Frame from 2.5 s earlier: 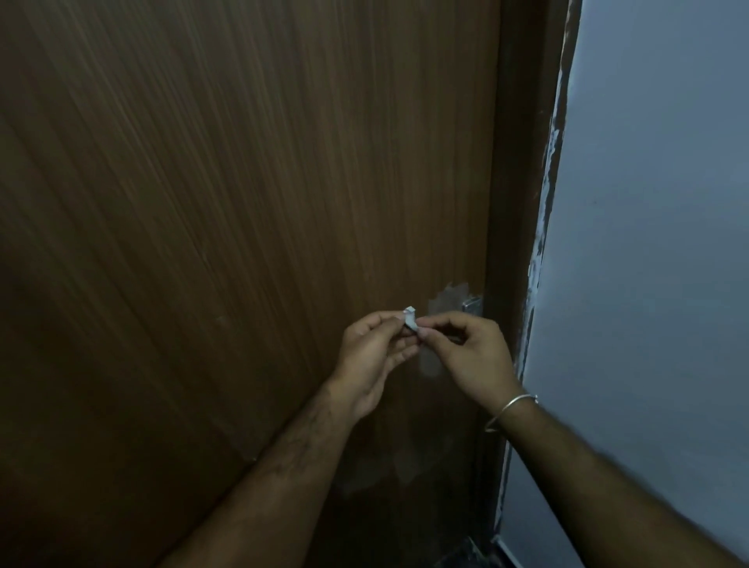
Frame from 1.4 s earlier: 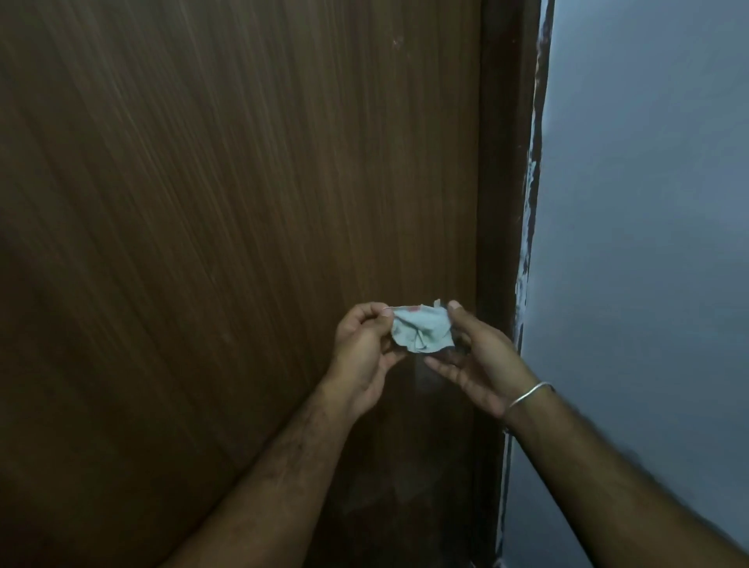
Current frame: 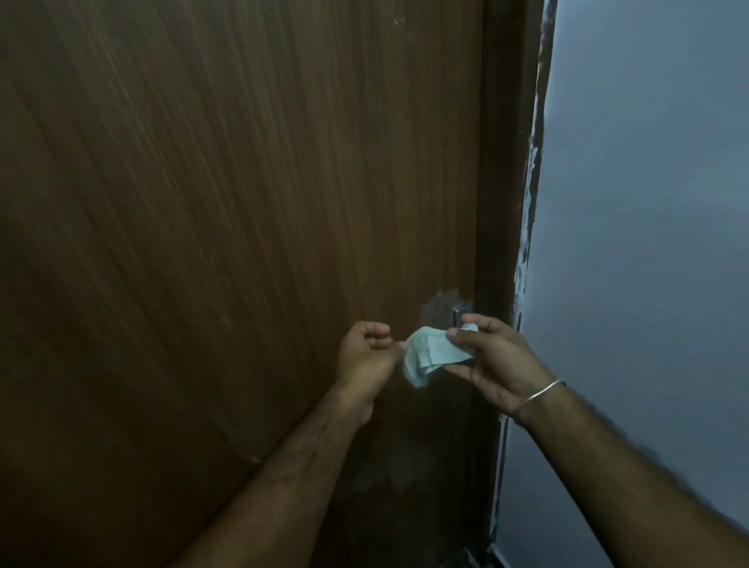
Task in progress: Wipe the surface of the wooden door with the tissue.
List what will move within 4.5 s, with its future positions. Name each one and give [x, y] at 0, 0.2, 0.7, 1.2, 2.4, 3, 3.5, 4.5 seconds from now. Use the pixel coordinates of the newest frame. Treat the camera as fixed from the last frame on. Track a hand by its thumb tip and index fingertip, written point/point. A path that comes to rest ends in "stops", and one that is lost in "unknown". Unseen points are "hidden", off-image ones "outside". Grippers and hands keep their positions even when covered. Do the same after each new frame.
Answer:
white tissue: [433, 351] [440, 357] [421, 362] [429, 390] [471, 284] [450, 274] [434, 285] [422, 361]
left hand: [403, 343]/[392, 327] [415, 336]/[427, 339] [407, 353]/[406, 343] [423, 373]/[421, 358] [410, 312]/[438, 268] [408, 311]/[435, 267] [398, 316]/[421, 276] [407, 333]/[417, 305]
right hand: [448, 334]/[455, 318] [443, 339]/[455, 323] [443, 359]/[452, 348] [435, 393]/[426, 384] [467, 293]/[466, 283] [451, 289]/[447, 279] [433, 300]/[430, 290] [408, 382]/[415, 362]

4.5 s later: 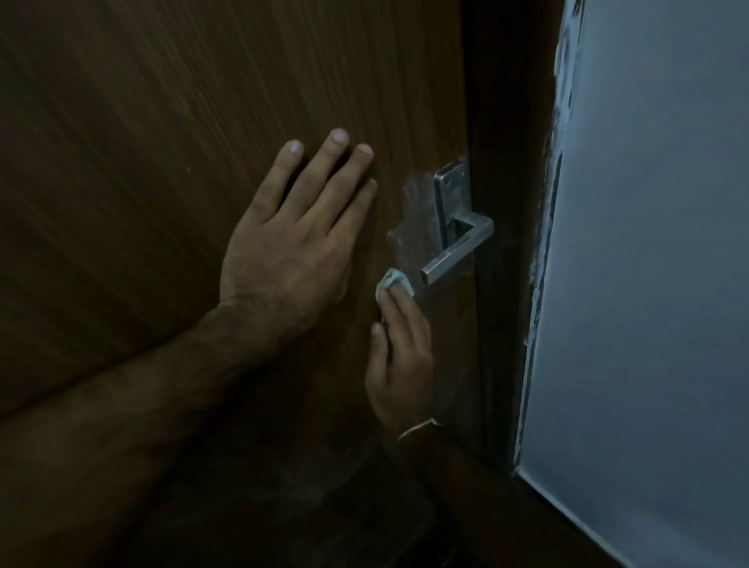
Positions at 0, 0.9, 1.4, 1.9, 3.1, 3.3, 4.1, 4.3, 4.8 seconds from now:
white tissue: [394, 283] [421, 307] [458, 279] [438, 295] [472, 249] [473, 265] [502, 216] [430, 246] [444, 247]
left hand: [351, 234]/[359, 171] [358, 265]/[370, 202] [367, 296]/[375, 234] [370, 296]/[376, 232] [363, 305]/[371, 241] [366, 302]/[372, 240] [402, 324]/[402, 269] [418, 291]/[419, 262] [414, 302]/[425, 273]
right hand: [376, 323]/[382, 287] [422, 323]/[417, 304] [455, 294]/[457, 280] [447, 300]/[446, 283] [469, 271]/[471, 253] [468, 282]/[470, 267] [500, 225]/[506, 197] [448, 265]/[428, 252] [457, 255]/[444, 241]

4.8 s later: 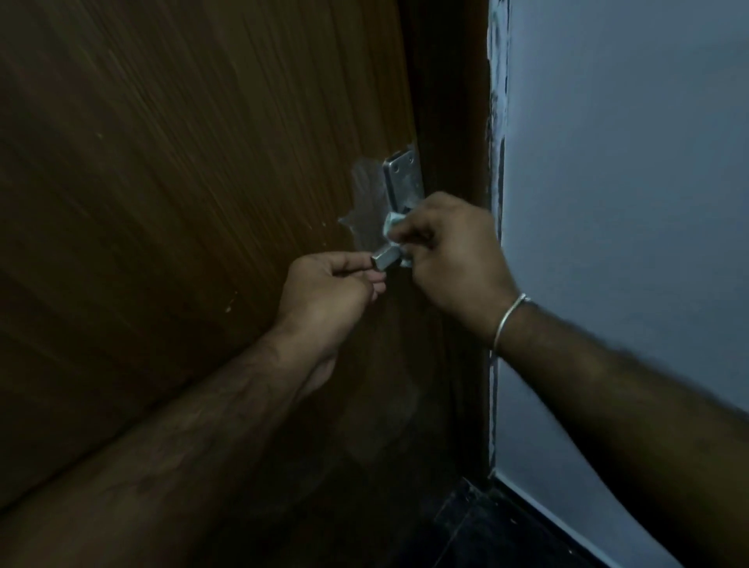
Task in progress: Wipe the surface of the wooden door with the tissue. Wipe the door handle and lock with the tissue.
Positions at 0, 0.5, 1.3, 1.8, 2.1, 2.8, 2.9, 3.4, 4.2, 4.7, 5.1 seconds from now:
white tissue: [396, 232] [409, 308] [411, 317] [404, 320] [408, 315] [432, 286] [423, 279] [443, 303] [404, 227] [402, 238] [427, 230]
left hand: [368, 288]/[378, 258] [371, 311]/[387, 322] [388, 309]/[396, 323] [389, 308]/[408, 316] [397, 301]/[409, 304] [395, 272]/[389, 275] [387, 263]/[384, 259] [450, 272]/[444, 243] [383, 201]/[401, 235] [372, 241]/[398, 244] [381, 164]/[383, 201]
right hand: [408, 239]/[395, 225] [410, 317]/[406, 298] [443, 301]/[450, 290] [405, 321]/[401, 307] [416, 311]/[405, 303] [437, 246]/[437, 254] [438, 235]/[429, 236] [437, 289]/[408, 276] [392, 259]/[386, 246] [414, 253]/[405, 240] [436, 224]/[428, 209]

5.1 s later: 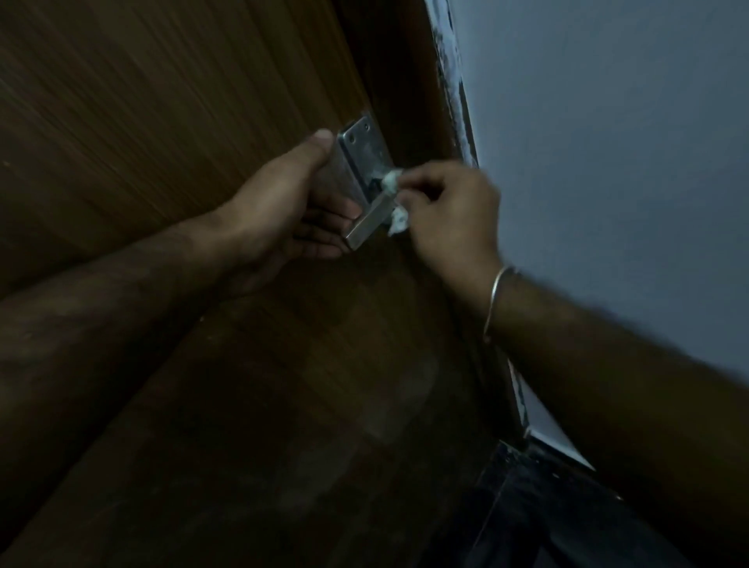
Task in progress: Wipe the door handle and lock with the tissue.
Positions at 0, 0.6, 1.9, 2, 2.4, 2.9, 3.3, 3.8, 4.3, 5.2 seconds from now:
white tissue: [394, 199] [404, 201] [372, 200] [361, 210] [406, 304] [369, 161] [382, 143] [360, 110] [335, 111] [346, 115]
left hand: [325, 136]/[344, 177] [294, 113]/[359, 220] [318, 159]/[353, 219] [313, 151]/[358, 219] [302, 150]/[345, 220] [365, 207]/[367, 215] stops
right hand: [402, 191]/[392, 176] [411, 193]/[395, 183] [385, 203]/[376, 184] [372, 217]/[366, 199] [411, 295]/[400, 275] [377, 186]/[369, 167] [390, 143]/[379, 132] [371, 126]/[355, 117] [360, 133]/[339, 126] [361, 132]/[346, 119]

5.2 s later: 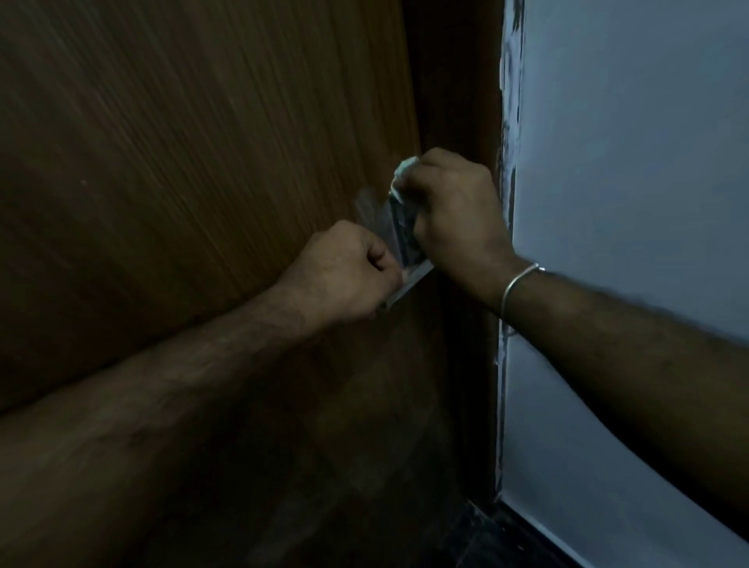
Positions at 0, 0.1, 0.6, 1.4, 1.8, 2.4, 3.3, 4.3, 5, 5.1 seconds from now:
white tissue: [403, 176] [409, 171] [418, 189] [390, 224] [465, 296] [380, 231] [344, 245] [392, 250] [417, 263] [420, 265]
left hand: [403, 267]/[404, 279] [405, 267]/[402, 280] [409, 262]/[417, 260] [404, 281]/[407, 269] [408, 274]/[405, 258] [380, 286]/[377, 260] [322, 281]/[328, 232] [344, 308]/[345, 249] [357, 298]/[358, 236] [366, 293]/[361, 243]
right hand: [414, 195]/[401, 179] [419, 187]/[408, 172] [430, 199]/[420, 188] [408, 219]/[394, 212] [470, 289]/[472, 279] [396, 234]/[383, 227] [330, 285]/[325, 249] [363, 339]/[378, 265] [378, 356]/[391, 288] [379, 345]/[400, 284]

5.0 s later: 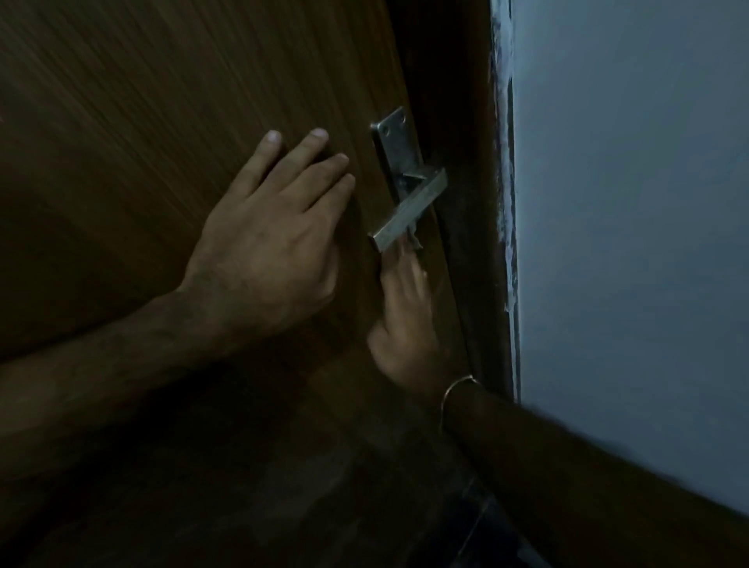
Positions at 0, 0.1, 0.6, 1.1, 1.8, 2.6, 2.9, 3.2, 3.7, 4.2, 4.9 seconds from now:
white tissue: [411, 206] [414, 208] [433, 216] [420, 210] [396, 199] [400, 110] [405, 170] [411, 172] [422, 174] [375, 242] [406, 161]
left hand: [341, 241]/[339, 177] [351, 235]/[344, 185] [395, 246]/[390, 200] [395, 242]/[398, 208] [395, 237]/[395, 219] [393, 233]/[387, 215] [392, 233]/[387, 215] [393, 230]/[388, 216] [393, 239]/[391, 223] [367, 252]/[386, 223] [388, 214]/[395, 207]
right hand: [379, 310]/[386, 237] [378, 298]/[395, 231] [431, 223]/[436, 206] [418, 216]/[422, 193] [417, 198]/[396, 190] [426, 97]/[412, 86] [429, 170]/[407, 162] [415, 172]/[396, 147] [436, 179]/[425, 164] [380, 267]/[369, 257] [417, 146]/[405, 136]

